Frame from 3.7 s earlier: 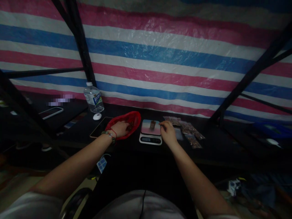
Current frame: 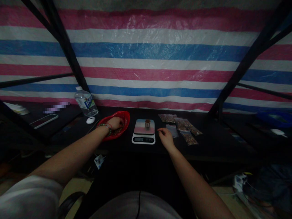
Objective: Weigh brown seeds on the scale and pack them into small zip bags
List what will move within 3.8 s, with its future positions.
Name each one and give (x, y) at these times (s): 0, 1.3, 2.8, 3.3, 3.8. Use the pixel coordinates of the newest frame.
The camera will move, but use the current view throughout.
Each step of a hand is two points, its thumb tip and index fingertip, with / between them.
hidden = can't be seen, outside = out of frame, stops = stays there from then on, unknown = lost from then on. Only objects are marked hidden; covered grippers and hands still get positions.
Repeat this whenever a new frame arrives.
pinch of brown seeds: hidden (117, 124) (141, 125) stops
left hand: (122, 126)/(123, 125) (116, 126)/(119, 125) (138, 118)/(139, 117) (117, 132)/(117, 128) (116, 131)/(117, 130)

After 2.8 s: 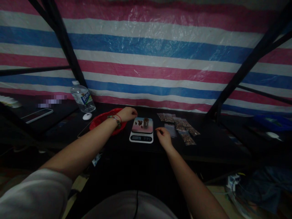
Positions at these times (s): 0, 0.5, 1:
left hand: (137, 116)/(137, 115) (114, 130)/(115, 126) (114, 128)/(115, 127)

